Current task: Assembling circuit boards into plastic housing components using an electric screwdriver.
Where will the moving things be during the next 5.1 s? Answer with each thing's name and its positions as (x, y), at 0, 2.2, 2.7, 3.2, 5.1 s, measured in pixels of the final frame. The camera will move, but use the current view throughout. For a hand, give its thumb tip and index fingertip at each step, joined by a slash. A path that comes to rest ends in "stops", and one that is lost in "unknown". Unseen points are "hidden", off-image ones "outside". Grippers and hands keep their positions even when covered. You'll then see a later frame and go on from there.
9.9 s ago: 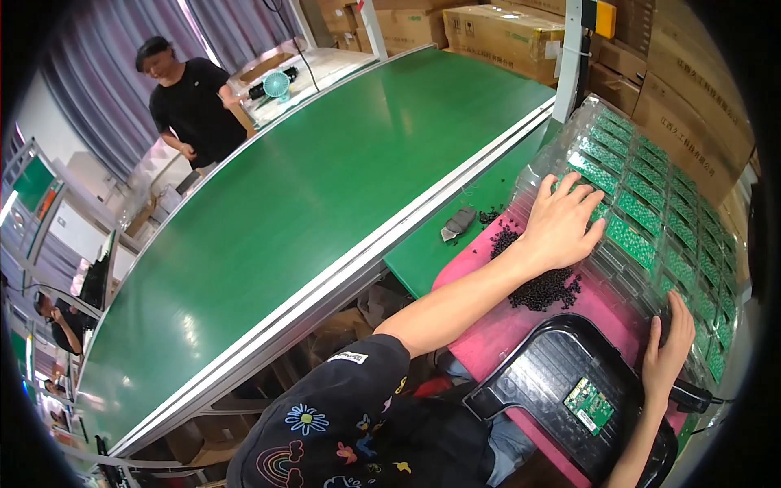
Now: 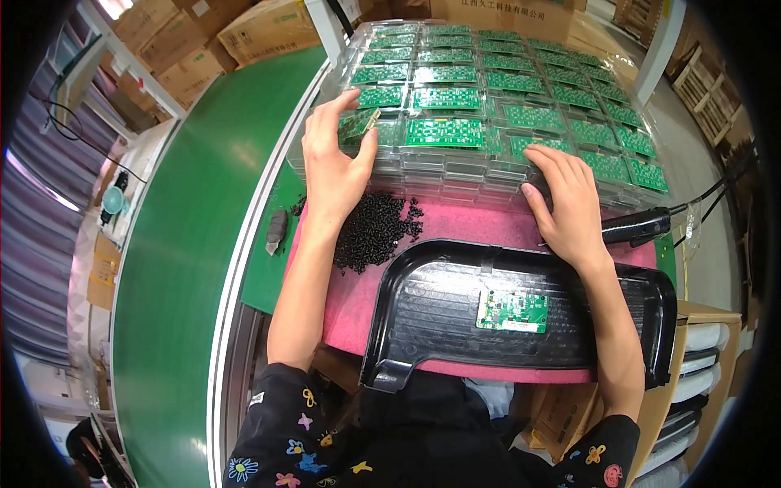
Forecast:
green circuit board: (358, 124) (375, 130) stops
left hand: (370, 131)/(356, 91) (383, 142)/(373, 118) (384, 141)/(371, 113) stops

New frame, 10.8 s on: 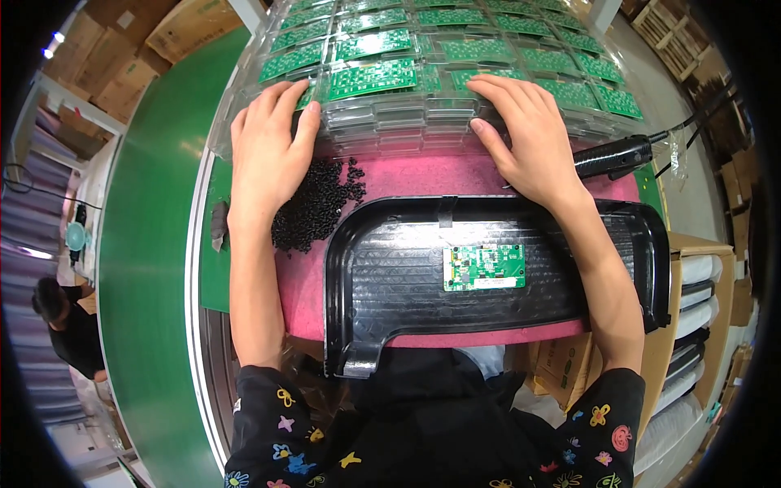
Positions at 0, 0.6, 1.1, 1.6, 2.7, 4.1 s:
black plastic housing with fitted circuit board: (493, 271) (412, 256) (285, 272) (186, 282) (139, 405) (139, 405)
left hand: (316, 109)/(301, 83) (312, 231)/(304, 238) (398, 328)/(417, 314) (201, 450)/(203, 410) (136, 347)/(145, 316) (354, 156)/(354, 133)

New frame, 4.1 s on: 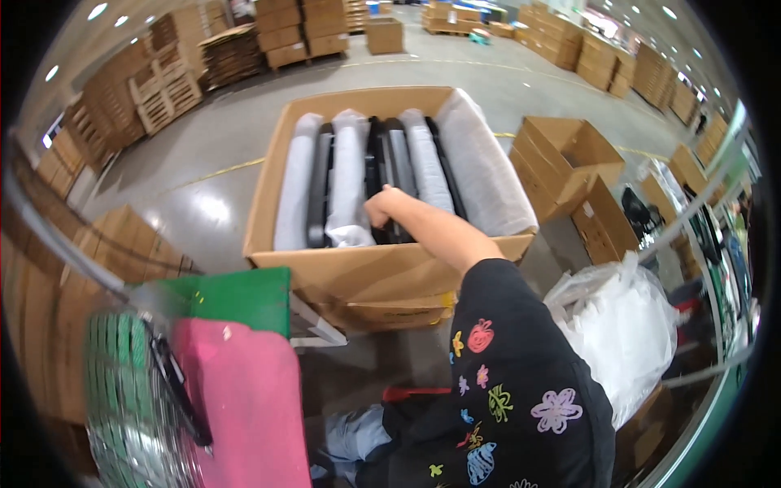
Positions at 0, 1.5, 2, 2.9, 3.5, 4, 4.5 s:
black plastic housing: (381, 183) (281, 441) (285, 452) (281, 468) (281, 468) (281, 468) (283, 462)
green circuit board: outside outside (130, 486) (271, 473) (287, 468) (288, 465) (281, 455)
left hand: outside (243, 485)/(233, 482) outside outside outside outside outside
right hand: (397, 225)/(396, 221) outside outside (278, 469)/(231, 458) (294, 458)/(251, 456) (297, 455)/(252, 452) (321, 428)/(299, 430)

